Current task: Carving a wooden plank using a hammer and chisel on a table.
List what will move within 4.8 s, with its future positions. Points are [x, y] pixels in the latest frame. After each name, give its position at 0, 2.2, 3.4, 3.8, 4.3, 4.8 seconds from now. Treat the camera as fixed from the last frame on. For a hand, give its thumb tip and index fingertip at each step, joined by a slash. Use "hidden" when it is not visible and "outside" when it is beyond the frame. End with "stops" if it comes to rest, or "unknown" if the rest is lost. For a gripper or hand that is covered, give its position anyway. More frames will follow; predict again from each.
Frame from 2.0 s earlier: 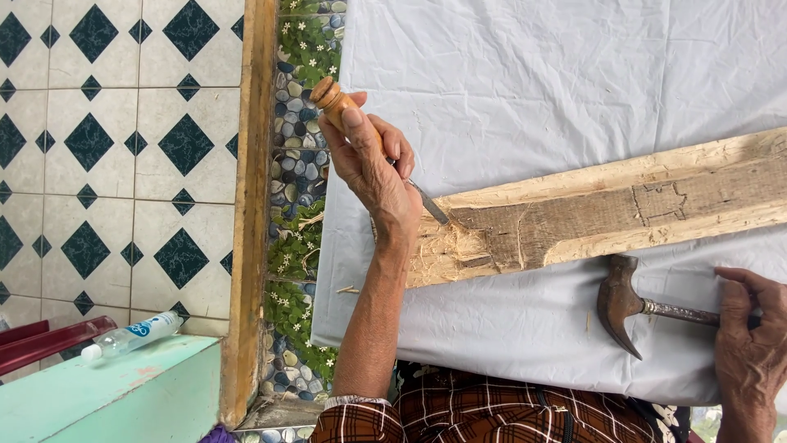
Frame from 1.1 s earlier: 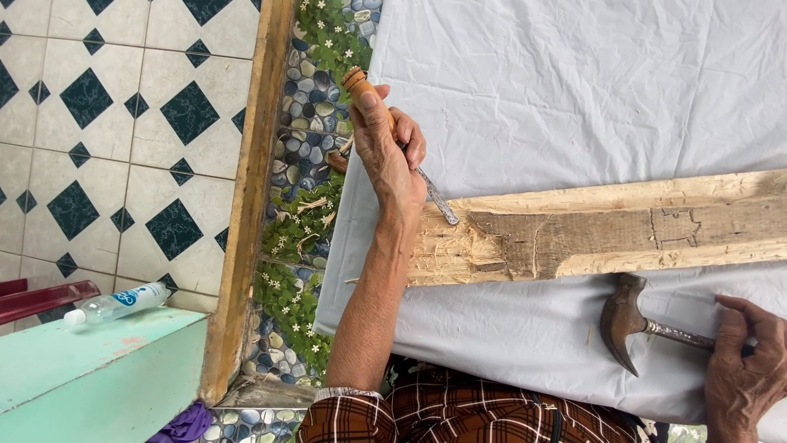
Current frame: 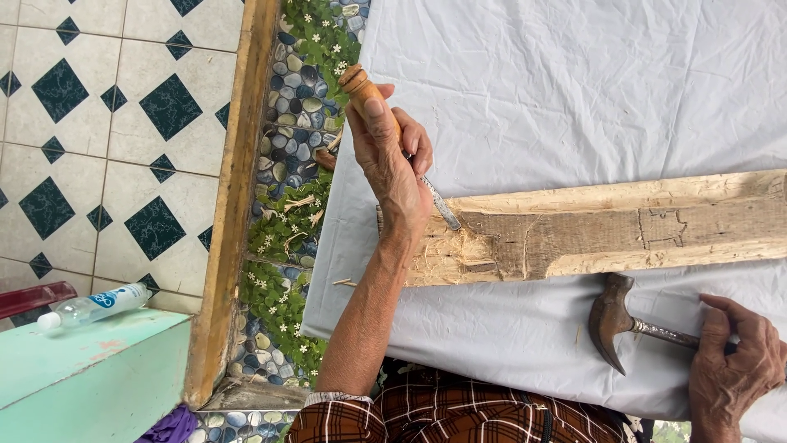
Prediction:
chisel with wooden handle: [402, 150] [408, 144] [407, 150] [398, 158] [365, 230] [356, 244]
claw hammer with black grip: [689, 341] [689, 341] [689, 341] [689, 341] [711, 350] [713, 353]
left hand: [372, 101]/[395, 100] [383, 98]/[408, 92] [383, 98]/[400, 112] [378, 111]/[388, 117] [350, 219]/[346, 214] [337, 241]/[330, 234]
right hand: [717, 308]/[710, 301] [765, 195]/outside [669, 333]/[696, 326] [665, 332]/[692, 326] [658, 330]/[685, 321] [658, 330]/[685, 322]

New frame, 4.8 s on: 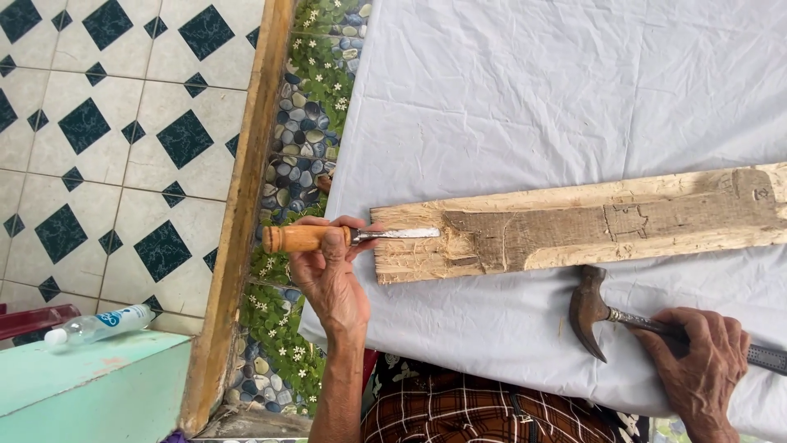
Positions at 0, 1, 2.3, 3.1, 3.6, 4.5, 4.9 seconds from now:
chisel with wooden handle: [350, 236] [351, 254] [383, 248] [380, 247] [383, 237] [380, 241] [385, 250]
claw hammer with black grip: [674, 332] [687, 354] [374, 281] [346, 321] [373, 324] [377, 325] [440, 294]
left hand: [334, 231]/[328, 229] [349, 256]/[339, 245] [377, 254]/[376, 252] [386, 257]/[384, 243] [394, 247]/[384, 228] [389, 248]/[380, 229] [393, 254]/[383, 237]
right hand: [639, 330]/[663, 321] [662, 367]/[670, 335] [328, 304]/[299, 304] [325, 298]/[239, 302] [343, 320]/[288, 288] [365, 311]/[301, 301] [391, 293]/[351, 266]

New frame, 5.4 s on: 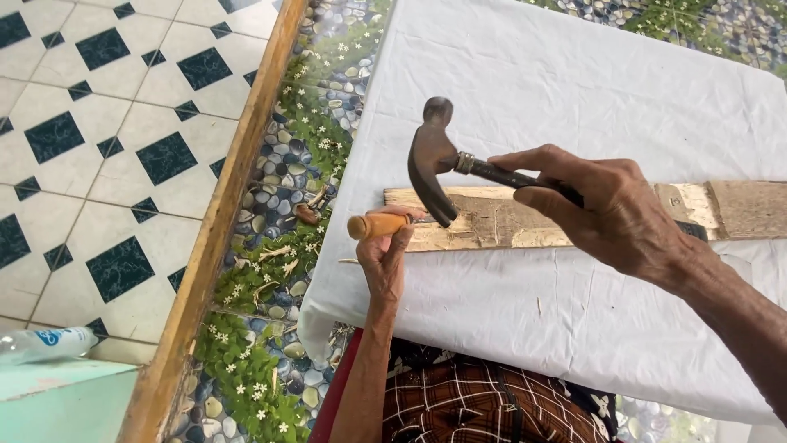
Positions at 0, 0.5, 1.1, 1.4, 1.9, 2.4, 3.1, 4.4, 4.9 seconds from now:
chisel with wooden handle: [406, 220] [397, 216] [397, 219] [399, 222] [404, 179] [405, 148] stops
claw hammer with black grip: [553, 192] [533, 195] [455, 199] [504, 227] [613, 320] [605, 320] stops
left hand: [407, 222]/[407, 216] [396, 219]/[392, 208] [402, 222]/[399, 216] [400, 220]/[395, 210] [416, 179]/[412, 163] [436, 144]/[428, 134] stops
right hand: [524, 192]/[498, 161] [502, 199]/[476, 172] [423, 202]/[381, 200] [472, 235]/[453, 216] [586, 318]/[580, 298] [510, 222]/[493, 223] [475, 199]/[456, 188] [478, 197]/[453, 195] [478, 204]/[465, 214]

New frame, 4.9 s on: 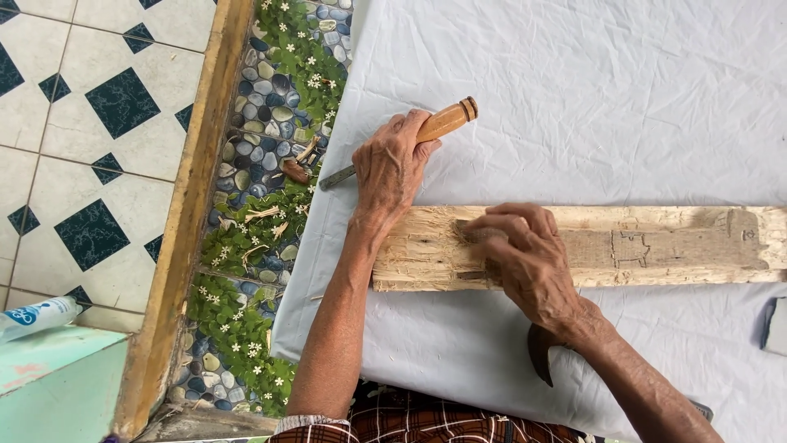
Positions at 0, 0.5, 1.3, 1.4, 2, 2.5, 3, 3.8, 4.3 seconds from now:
chisel with wooden handle: [397, 145] [451, 149] [397, 182] [398, 182] [464, 203] [567, 273] [558, 277] [552, 284] [544, 283]
left hand: [439, 138]/[429, 122] [483, 165]/[487, 131] [407, 156]/[411, 164] [409, 156]/[413, 165] [494, 214]/[484, 209] [615, 275]/[620, 269] [591, 283]/[619, 277] [610, 325]/[611, 297] [594, 329]/[600, 296]
right hand: [488, 243]/[469, 254] [522, 200]/[567, 134] [569, 222]/[571, 202] [571, 221]/[571, 205] [581, 218]/[573, 211] [584, 222]/[567, 214] [639, 255]/[638, 242] [620, 389]/[635, 359] [618, 379]/[625, 355]

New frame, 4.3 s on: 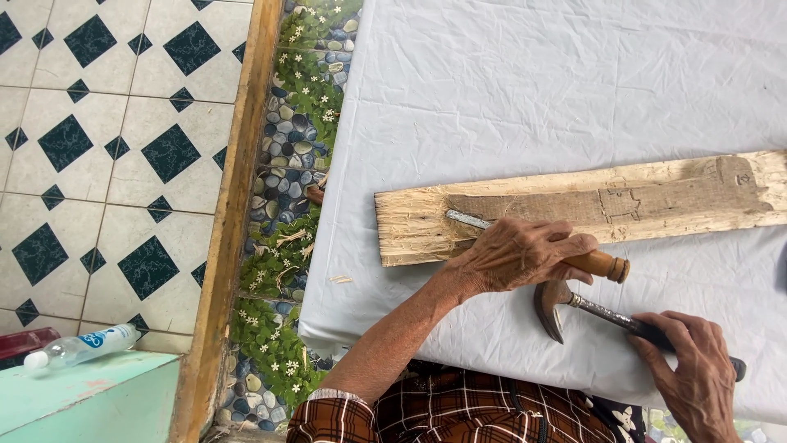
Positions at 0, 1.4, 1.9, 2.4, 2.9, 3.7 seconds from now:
chisel with wooden handle: [536, 242] [535, 226] [532, 225] stops
claw hammer with black grip: [636, 327] [640, 356] [636, 359] [611, 357] [641, 360] [613, 349]
left hand: [589, 278]/[588, 245] [585, 257]/[582, 223] [583, 255]/[579, 223] [580, 252]/[574, 221] [582, 249]/[576, 219] [583, 249]/[583, 216]
right hand: [639, 343]/[643, 317] [630, 355]/[643, 331] [622, 357]/[638, 331] [605, 354]/[620, 324] [627, 353]/[644, 325] [605, 341]/[613, 310]

